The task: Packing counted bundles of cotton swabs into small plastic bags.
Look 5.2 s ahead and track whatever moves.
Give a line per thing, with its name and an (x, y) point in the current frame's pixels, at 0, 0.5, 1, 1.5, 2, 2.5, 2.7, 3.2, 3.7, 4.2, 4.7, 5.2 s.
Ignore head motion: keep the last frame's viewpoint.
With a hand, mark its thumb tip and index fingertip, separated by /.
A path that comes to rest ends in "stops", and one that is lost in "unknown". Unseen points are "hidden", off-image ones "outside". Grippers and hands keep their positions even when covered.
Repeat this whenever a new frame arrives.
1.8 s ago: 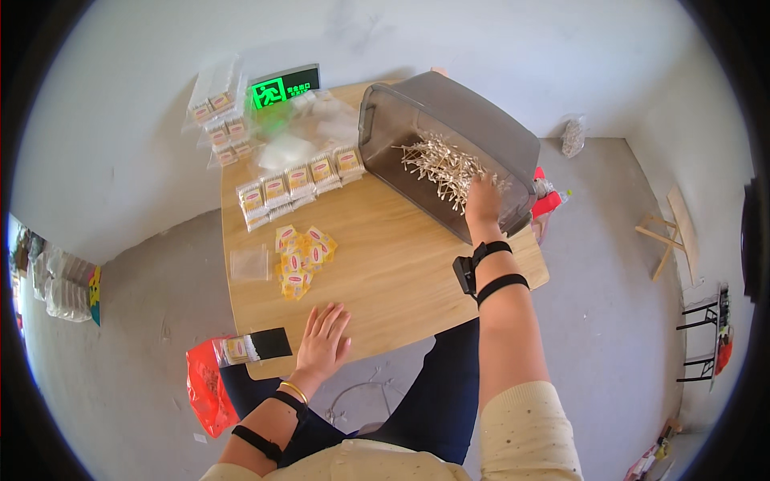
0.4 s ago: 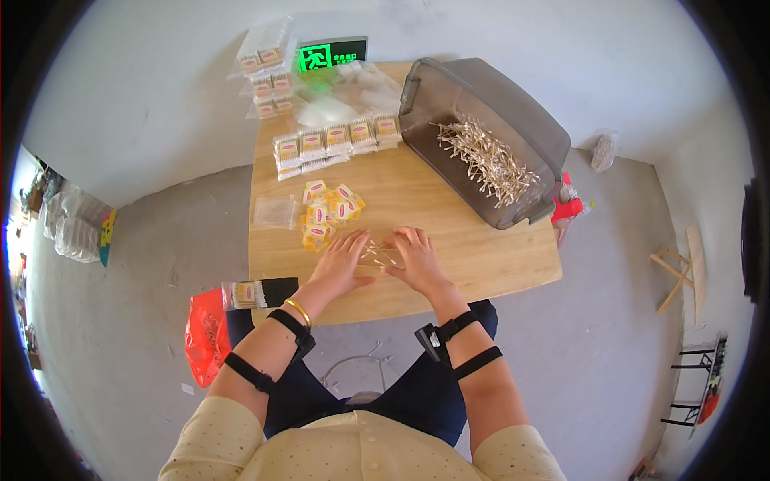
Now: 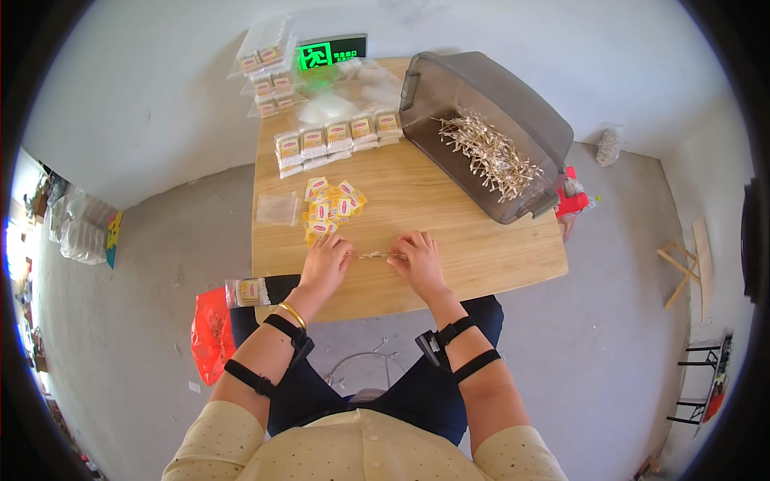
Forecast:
small pinch of cotton swabs: hidden hidden hidden (477, 176) (391, 231) (389, 236) (389, 247) hidden hidden hidden hidden hidden
left hand: (346, 258)/(349, 253) (372, 263)/(373, 246) (396, 286)/(387, 247) (394, 282)/(386, 245) (387, 288)/(377, 248) (383, 284)/(376, 248) (381, 287)/(376, 251) (383, 278)/(378, 241) (385, 275)/(379, 240) (388, 280)/(379, 241) (364, 282)/(347, 242) (373, 285)/(350, 246)
right hand: (392, 261)/(395, 251) (389, 262)/(393, 252) (473, 192)/(483, 178) (469, 200)/(475, 187) (393, 254)/(389, 247) (398, 231)/(395, 227) (392, 240)/(393, 239) (412, 235)/(409, 229) (402, 246)/(402, 228) (419, 249)/(420, 231) (379, 277)/(394, 235) (380, 275)/(391, 233)

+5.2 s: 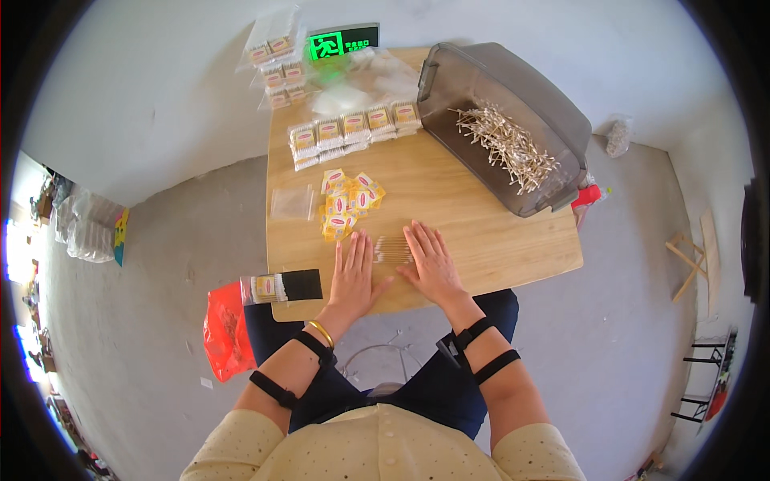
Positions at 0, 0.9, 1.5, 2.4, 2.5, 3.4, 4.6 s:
left hand: (392, 279)/(368, 240) (391, 272)/(361, 233) (380, 270)/(364, 232) stops
right hand: (398, 268)/(410, 226) (385, 272)/(398, 233) (392, 280)/(389, 256) (391, 277)/(392, 247) (390, 277)/(393, 247) (501, 179)/(507, 168) (388, 226)/(386, 221)

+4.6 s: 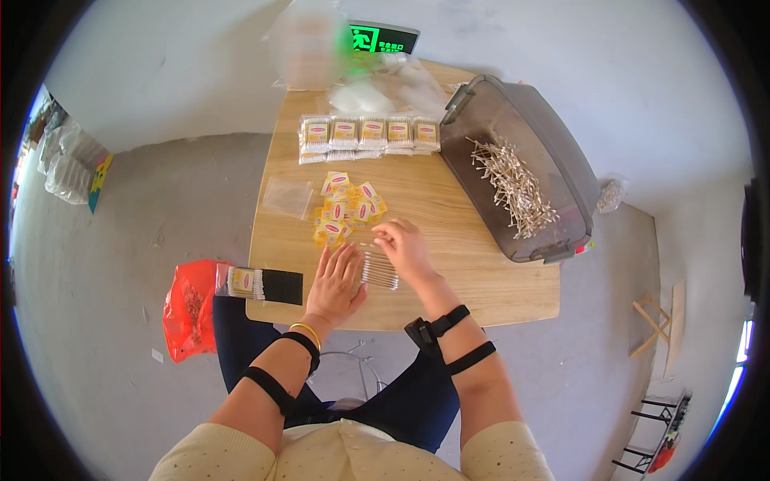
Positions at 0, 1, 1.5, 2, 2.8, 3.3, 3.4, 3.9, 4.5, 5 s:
bundle of cotton swabs: (379, 269) (379, 267) (373, 264) (377, 266) (374, 267) (373, 266) (373, 265) (371, 264) (298, 279) (281, 279)
left hand: (364, 286)/(359, 254) (370, 280)/(351, 242) (379, 283)/(362, 239) (382, 282)/(374, 242) (362, 291)/(348, 245) (377, 291)/(358, 243) (381, 289)/(367, 242) (358, 283)/(349, 244) (230, 251)/(234, 262) (234, 250)/(247, 270)
right hand: (380, 241)/(379, 236) (377, 290)/(404, 253) (366, 285)/(391, 247) (377, 299)/(413, 262) (360, 294)/(396, 255) (359, 285)/(388, 251) (360, 284)/(386, 251) (359, 283)/(385, 249) (291, 292)/(306, 258) (283, 294)/(290, 260)

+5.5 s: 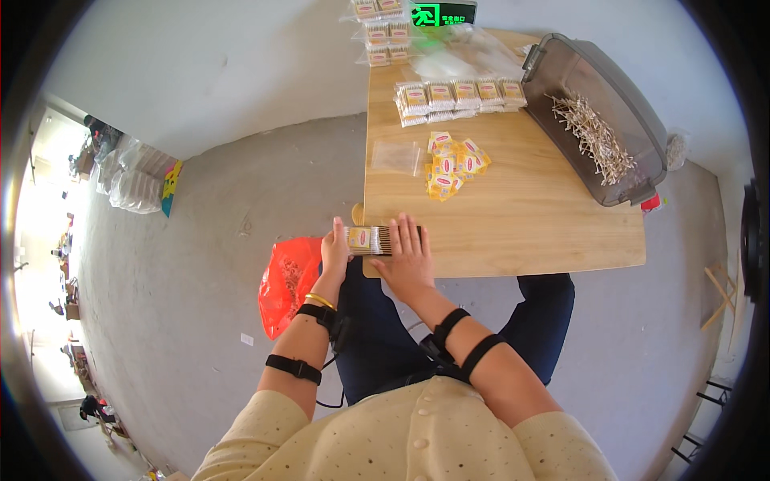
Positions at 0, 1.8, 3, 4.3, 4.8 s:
small labeled plastic bag of swabs: (360, 239) (365, 238) (319, 239) (463, 275) (482, 277)
left hand: (334, 216)/(347, 238) (354, 234)/(355, 233) (323, 234)/(326, 230) (452, 260)/(449, 244) (462, 255)/(463, 251)
right hand: (375, 260)/(396, 220) (385, 249)/(388, 225) (352, 251)/(345, 241) (481, 249)/(479, 245) (501, 247)/(498, 247)

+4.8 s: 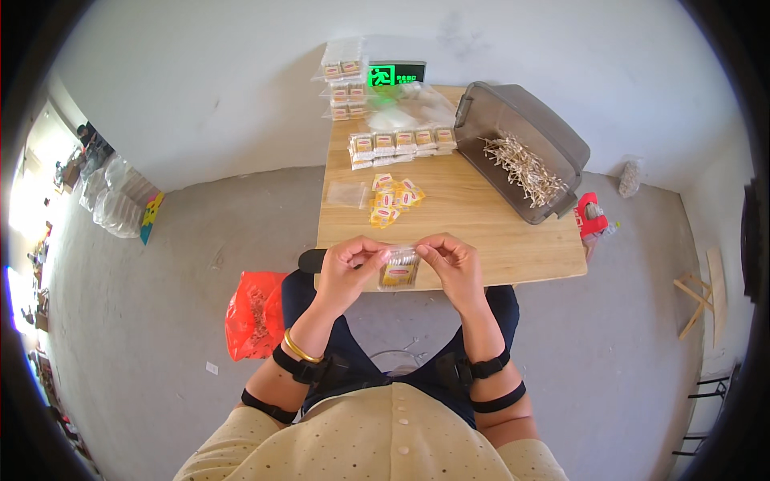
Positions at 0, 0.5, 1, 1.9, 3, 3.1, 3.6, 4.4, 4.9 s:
small labeled plastic bag of swabs: (399, 268) (414, 268) (430, 264) (406, 260) (411, 270) (415, 268) (420, 276) (428, 288) (429, 327)
left hand: (385, 254)/(387, 252) (405, 255)/(403, 252) (413, 238)/(404, 241) (399, 250)/(394, 246) (414, 277)/(411, 264) (418, 275)/(415, 267) (432, 291)/(433, 277) (420, 301)/(423, 278) (423, 342)/(429, 323)
right hand: (418, 248)/(416, 249) (425, 253)/(426, 251) (450, 257)/(457, 259) (419, 259)/(423, 260) (420, 262)/(427, 267) (427, 256)/(434, 261) (439, 263)/(445, 265) (439, 300)/(442, 278) (428, 327)/(421, 306)

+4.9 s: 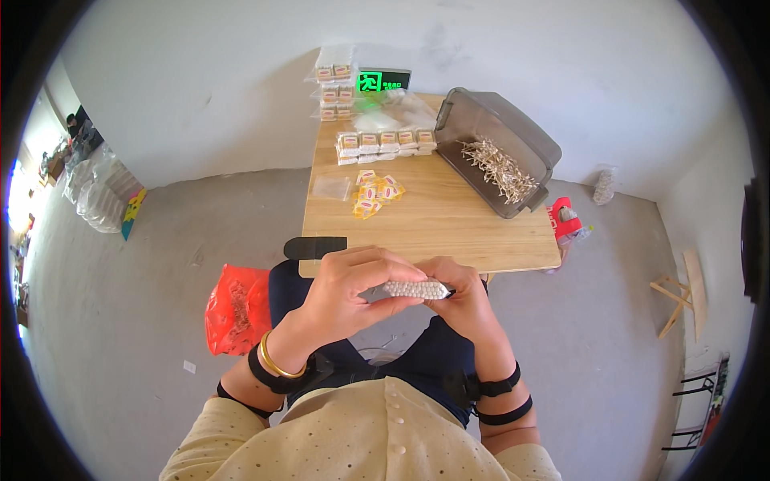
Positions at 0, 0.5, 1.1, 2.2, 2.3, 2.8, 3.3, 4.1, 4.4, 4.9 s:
small labeled plastic bag of swabs: (416, 290) (424, 293) (410, 242) (415, 239) (411, 239) (405, 254) (395, 241) (422, 270) (420, 275) (417, 242)
left hand: (412, 300)/(418, 277) (424, 305)/(427, 280) (385, 237)/(387, 218) (397, 211)/(415, 214) (392, 209)/(410, 213) (393, 232)/(394, 230) (384, 225)/(392, 234) (418, 273)/(427, 246) (410, 279)/(426, 247) (406, 237)/(413, 242)
right hand: (413, 296)/(407, 274) (423, 295)/(413, 271) (445, 250)/(437, 262) (446, 232)/(447, 245) (440, 231)/(442, 245) (422, 246)/(421, 244) (417, 224)/(413, 243) (409, 269)/(406, 253) (406, 271)/(402, 258) (442, 235)/(435, 252)

